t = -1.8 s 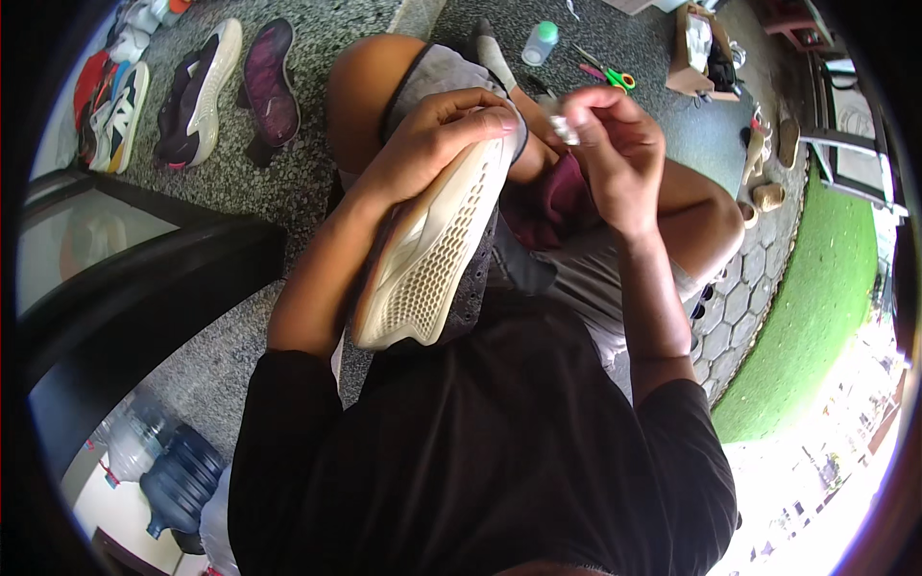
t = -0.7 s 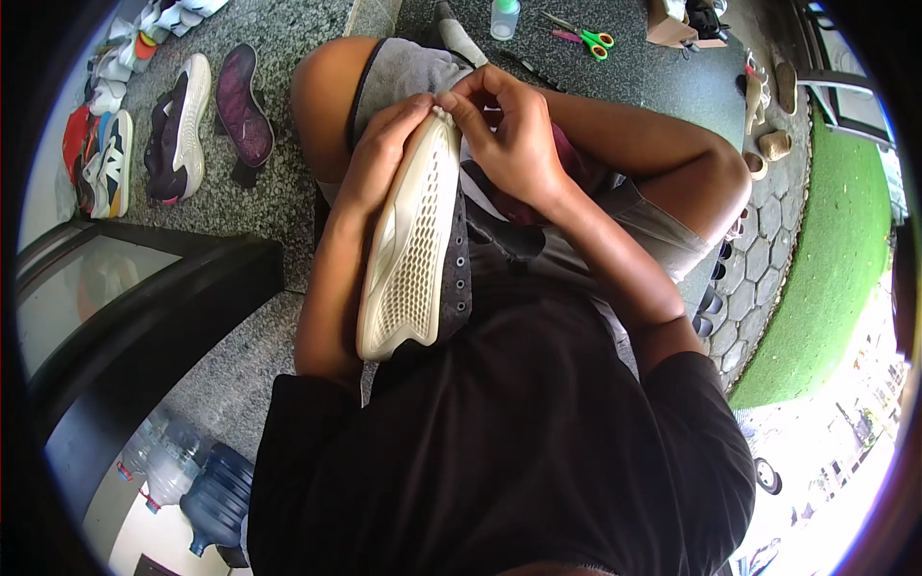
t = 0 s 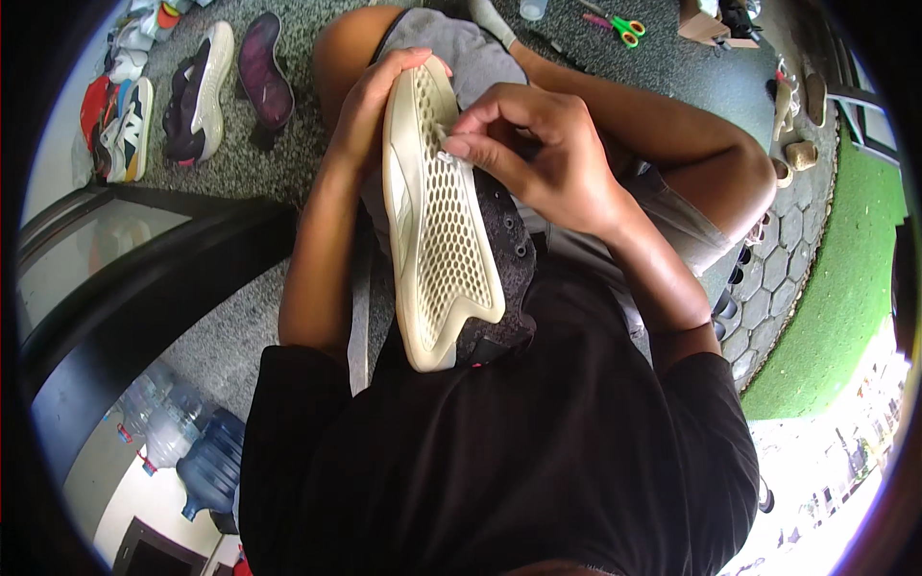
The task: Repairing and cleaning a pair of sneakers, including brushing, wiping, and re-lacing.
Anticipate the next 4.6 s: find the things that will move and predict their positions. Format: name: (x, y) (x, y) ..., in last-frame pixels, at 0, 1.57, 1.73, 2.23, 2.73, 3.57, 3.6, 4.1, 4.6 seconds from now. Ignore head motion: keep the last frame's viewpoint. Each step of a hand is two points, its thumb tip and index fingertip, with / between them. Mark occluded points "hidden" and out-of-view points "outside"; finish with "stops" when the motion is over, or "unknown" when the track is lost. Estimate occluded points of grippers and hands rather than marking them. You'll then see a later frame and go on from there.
black and cream sneaker with pink heel logo: (449, 230) (409, 235) (422, 232) (427, 240) (394, 150) (451, 309) (452, 310) (457, 315) (458, 334)
small crumpled white wipe: (445, 143) (419, 209) (452, 299) (446, 333) (588, 204) (530, 365) (531, 364) (506, 380) (508, 304)
left hand: (413, 52)/(448, 77) (401, 81)/(423, 55) (429, 64)/(446, 48) (415, 93)/(445, 61) (236, 105)/(269, 69) (454, 339)/(333, 227) (481, 362)/(339, 237) (475, 406)/(414, 250) (460, 419)/(408, 270)
right hand: (456, 152)/(464, 141) (434, 211)/(442, 199) (443, 282)/(449, 264) (465, 342)/(471, 331) (590, 204)/(601, 193) (543, 357)/(548, 347) (541, 361)/(548, 351) (520, 371)/(533, 359) (513, 302)/(522, 297)

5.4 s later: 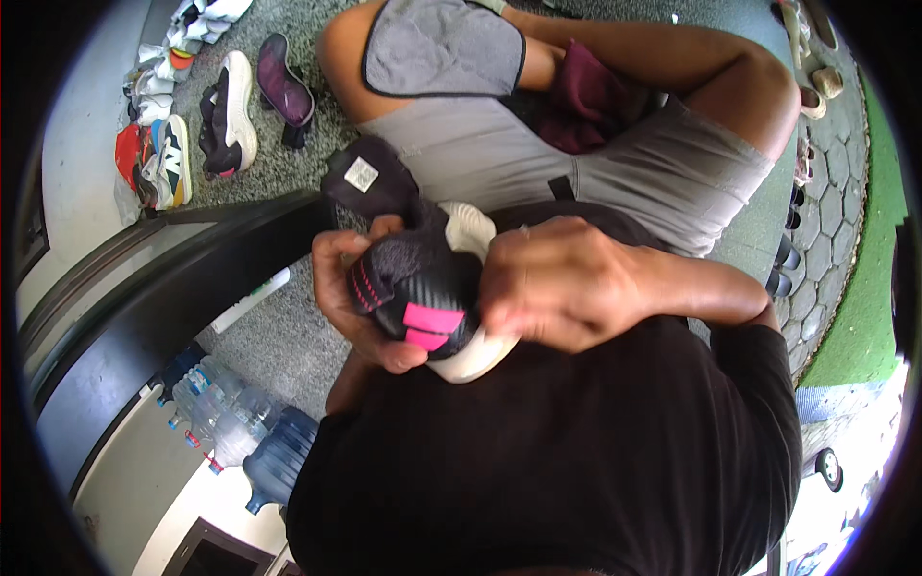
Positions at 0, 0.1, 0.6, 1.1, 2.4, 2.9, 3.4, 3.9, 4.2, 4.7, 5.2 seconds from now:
black and cream sneaker with pink heel logo: (425, 288) (420, 283) (434, 271) (452, 274) (479, 273) (499, 242) (524, 176) (531, 140) (535, 102) (581, 82) (570, 70)
small crumpled white wipe: hidden hidden hidden (564, 203) (524, 194) (517, 172) (605, 91) (592, 63) (560, 2) outside outside
left hand: (417, 364)/(347, 226) (420, 354)/(352, 223) (432, 341)/(365, 223) (364, 393)/(331, 216) (374, 351)/(447, 234) (360, 339)/(439, 228) (373, 272)/(420, 184) (384, 114)/(405, 73) (428, 230)/(401, 182) (576, 192)/(578, 162) (546, 105)/(543, 66)
right hand: (497, 334)/(498, 315) (488, 363)/(493, 340) (499, 337)/(505, 320) (580, 192)/(577, 190) (572, 208)/(570, 187) (561, 158)/(554, 157) (632, 77)/(613, 75) (625, 41)/(611, 46) outside outside (579, 132)/(563, 106)

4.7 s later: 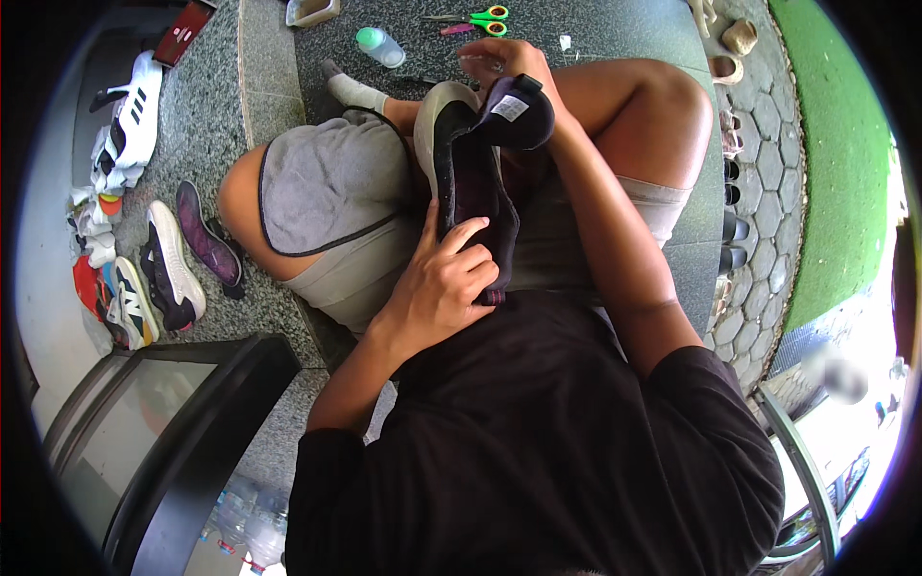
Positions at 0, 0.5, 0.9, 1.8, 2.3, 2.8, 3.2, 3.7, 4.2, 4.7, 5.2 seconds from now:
small crumpled white wipe: (442, 76) (452, 59) (452, 59) (452, 59) (452, 59) (434, 100) hidden hidden hidden hidden hidden
left hand: (489, 300)/(482, 275) (439, 228)/(425, 191) (426, 199)/(448, 149) (437, 221)/(455, 184) (448, 234)/(455, 204) (449, 202)/(470, 149) (440, 201)/(470, 149) (441, 201)/(467, 151) (435, 201)/(466, 154) (431, 203)/(465, 155) (427, 204)/(463, 158)
right hand: (464, 65)/(465, 58) (477, 244)/(455, 223) (469, 267)/(471, 253) (492, 223)/(479, 204) (450, 59)/(448, 49) (445, 92)/(441, 83) (448, 104)/(445, 97) (446, 106)/(447, 98) (459, 87)/(458, 82) (453, 96)/(455, 92) (464, 95)/(466, 91)

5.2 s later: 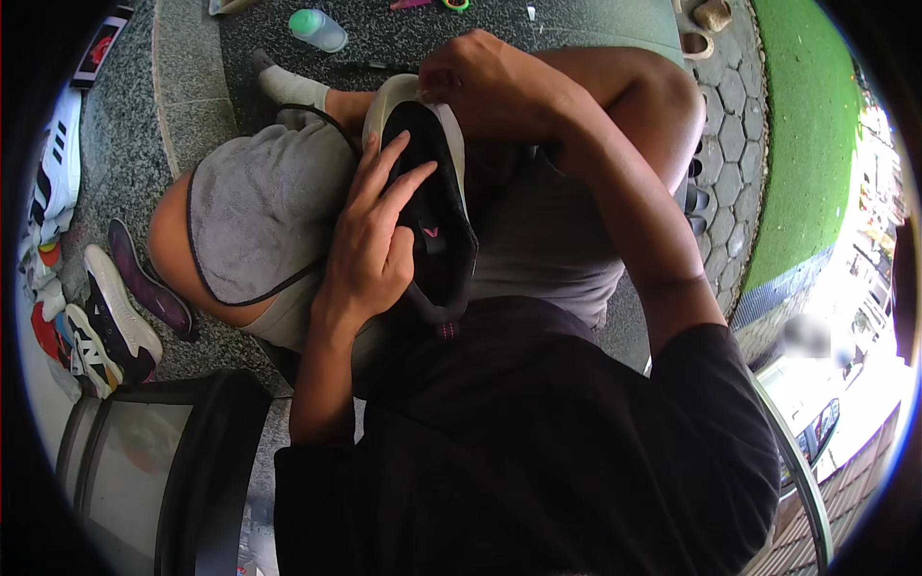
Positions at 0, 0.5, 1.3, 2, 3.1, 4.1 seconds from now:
black and cream sneaker with pink heel logo: (429, 202) (424, 207) (418, 214) (420, 220) (413, 219) (427, 210)
purple patterned insole: (148, 281) (148, 281) (140, 278) (141, 264) stops
left hand: (391, 227)/(429, 167) (392, 222)/(427, 167) (159, 286)/(151, 289) (112, 283)/(108, 297) (102, 322)/(99, 320) (365, 362)/(306, 357)
right hand: (427, 86)/(429, 80) (407, 66)/(404, 59) (476, 216)/(442, 201) (455, 235)/(447, 232) (447, 205)/(443, 203) (588, 198)/(518, 216)

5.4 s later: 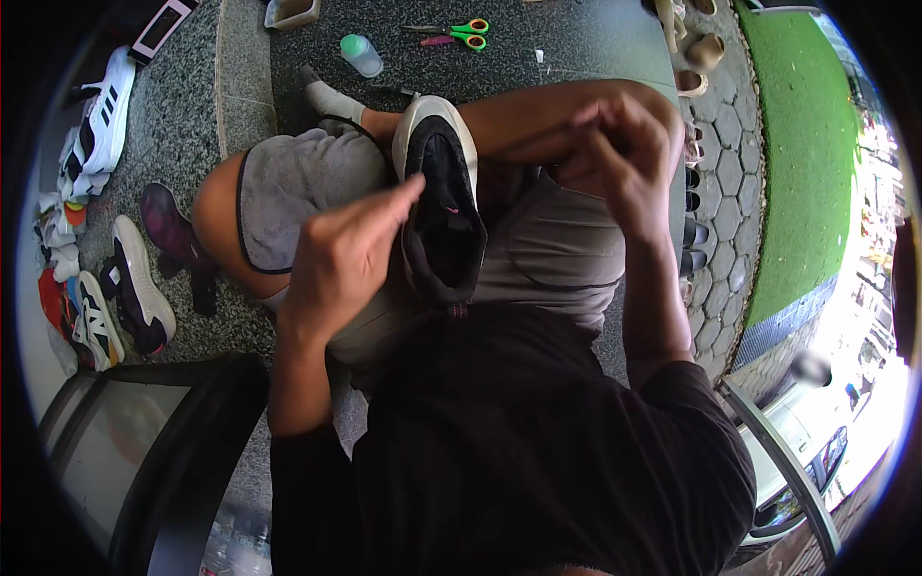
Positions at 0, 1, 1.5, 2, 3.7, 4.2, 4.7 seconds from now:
black and cream sneaker with pink heel logo: (439, 202) (443, 202) (441, 206) (439, 207) (452, 211) (452, 218) (452, 221)
black shoelace: (519, 148) (428, 148) (475, 119) (517, 116) (520, 129) stops
left hand: (398, 211)/(421, 180) (417, 164)/(413, 112) (400, 163)/(399, 155) (405, 129)/(404, 121) (444, 177)/(425, 140) (444, 176)/(432, 136) (442, 178)/(429, 146)
right hand: (575, 129)/(567, 116) (449, 148)/(436, 144) (501, 116)/(499, 109) (434, 154)/(436, 137) (451, 142)/(457, 139) (456, 149)/(460, 144) (453, 149)/(460, 146)

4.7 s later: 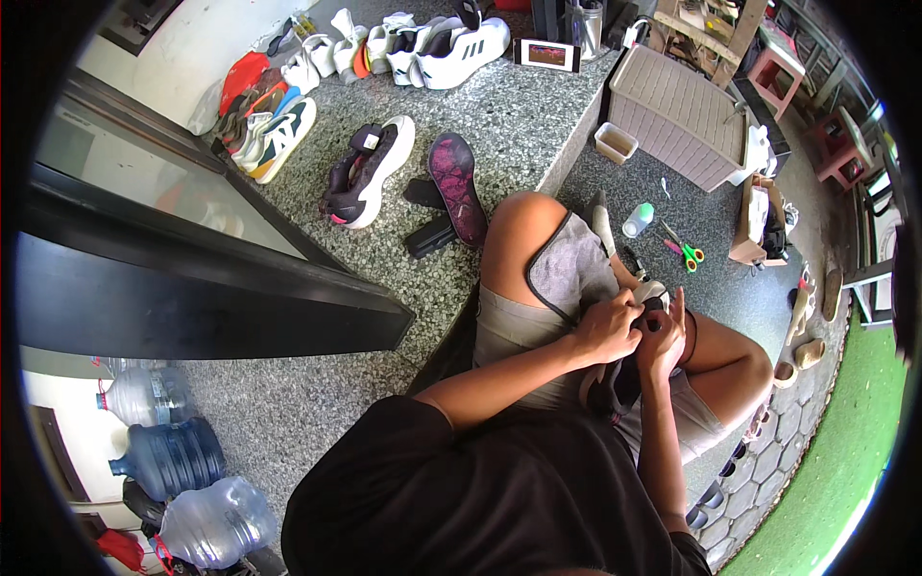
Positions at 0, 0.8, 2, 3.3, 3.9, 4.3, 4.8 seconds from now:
black shoelace: (691, 338) (681, 337) (661, 413) (720, 367) (739, 377) (756, 328) (712, 282)
left hand: (634, 331)/(640, 307) (632, 325)/(638, 302) (642, 322)/(644, 308) (716, 363)/(724, 354) (708, 352)/(714, 349) (714, 236)/(693, 244) (713, 347)/(709, 340)
right hand: (647, 320)/(650, 322) (643, 333)/(645, 326) (697, 403)/(701, 382) (734, 382)/(727, 387) (757, 394)/(743, 409) (806, 429)/(794, 423) (740, 319)/(732, 313)

